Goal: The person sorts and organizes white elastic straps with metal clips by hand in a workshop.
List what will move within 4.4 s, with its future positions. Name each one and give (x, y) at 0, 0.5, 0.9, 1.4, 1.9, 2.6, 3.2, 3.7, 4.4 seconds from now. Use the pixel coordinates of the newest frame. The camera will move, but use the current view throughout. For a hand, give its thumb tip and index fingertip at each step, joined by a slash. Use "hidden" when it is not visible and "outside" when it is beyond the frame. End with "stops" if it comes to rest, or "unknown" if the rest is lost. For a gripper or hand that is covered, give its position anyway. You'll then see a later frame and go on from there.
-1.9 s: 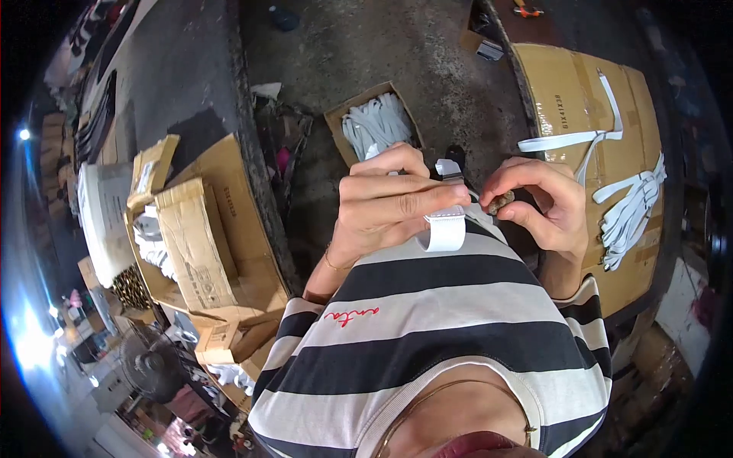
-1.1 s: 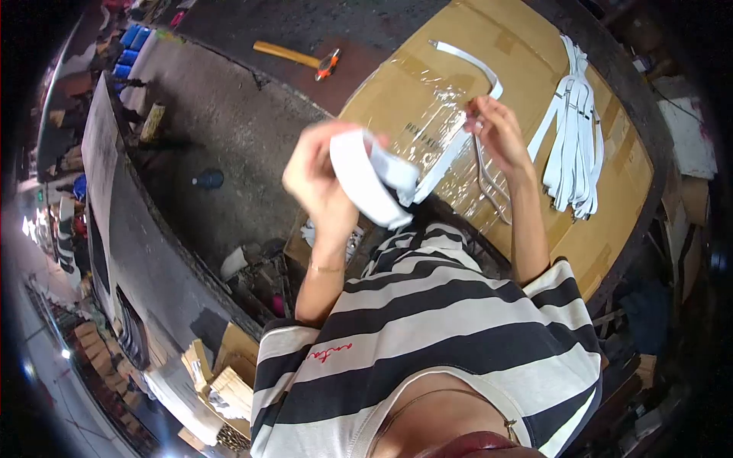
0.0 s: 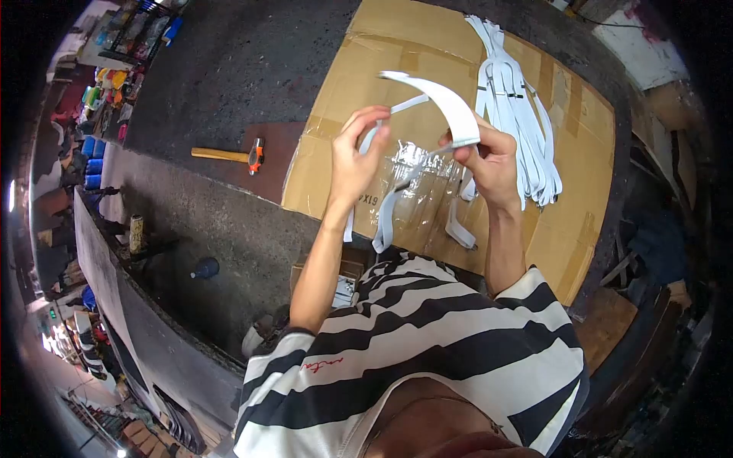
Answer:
white elastic suspenders with metal clips: (449, 112) (338, 348) (327, 456) outside (337, 367) (371, 295) (316, 370) (279, 417) (284, 437)
white elastic suspenders with metal clips: (454, 195) (454, 195) (454, 195) (454, 195) (454, 195) (336, 222) (239, 269) (383, 115) (364, 138)
small brown lump: hidden hidden (323, 434) outside hidden hidden hidden hidden (273, 433)
left hand: (390, 133)/(387, 114) (360, 400)/(379, 350) (342, 453)/(326, 450) (329, 454)/(324, 452) (339, 392)/(356, 391) (364, 320)/(377, 319) (315, 401)/(332, 388) (281, 422)/(285, 408) (280, 435)/(277, 422)
right hand: (446, 157)/(441, 141) (378, 374)/(378, 325) (328, 437)/(315, 430) outside (352, 289)/(357, 289) (347, 226)/(351, 224) (276, 241)/(281, 238) (416, 79)/(416, 81) (278, 432)/(265, 433)

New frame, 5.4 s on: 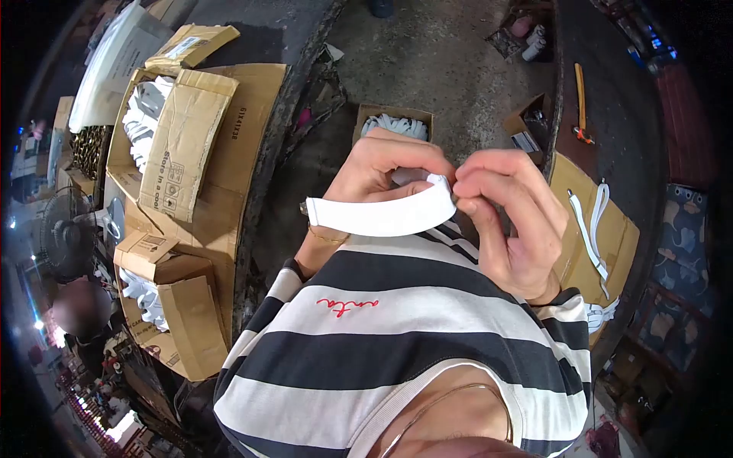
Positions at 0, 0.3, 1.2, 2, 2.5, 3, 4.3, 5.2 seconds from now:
white elastic suspenders with metal clips: (401, 213) (359, 209) (322, 229) (318, 219) (338, 213) (357, 228) (406, 214) (391, 193)
small brown lump: (456, 199) (410, 181) (362, 222) (386, 227) (383, 177) (411, 227) hidden (472, 230)
left hand: (443, 197)/(445, 184) (387, 180)/(393, 173) (348, 211)/(362, 200) (347, 199)/(358, 196) (371, 196)/(378, 187) (387, 210)/(395, 202) (398, 217)/(330, 168) (385, 175)/(386, 165)
right hand: (463, 194)/(465, 183) (418, 187)/(411, 173) (373, 219)/(357, 203) (377, 230)/(372, 221) (371, 189)/(373, 175) (405, 234)/(404, 226) (462, 182)/(440, 215) (457, 240)/(454, 219)

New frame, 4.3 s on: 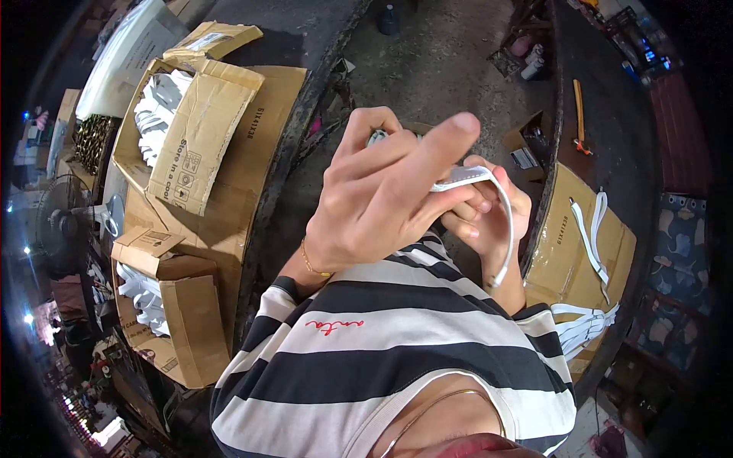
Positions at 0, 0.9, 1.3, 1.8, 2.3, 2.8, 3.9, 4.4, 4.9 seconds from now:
white elastic suspenders with metal clips: (475, 177) (458, 163) (553, 229) (595, 228) (614, 250) (655, 230) (664, 89) hidden hidden
white elastic suspenders with metal clips: (592, 238) (592, 238) (592, 238) (592, 238) (584, 248) (640, 251) (675, 122) hidden hidden
small brown lump: hidden (514, 206) (549, 257) (560, 276) (560, 276) (560, 276) hidden hidden hidden
left hand: (469, 180)/(457, 107) (458, 143)/(450, 140) (564, 195)/(553, 193) (609, 202)/(586, 219) (626, 207)/(622, 229) (672, 196)/(669, 202) unknown
right hand: (510, 160)/(493, 187) (501, 216)/(497, 197) (545, 231)/(547, 225) (577, 272)/(571, 272) (611, 277)/(611, 277) (666, 271)/(669, 263) unknown

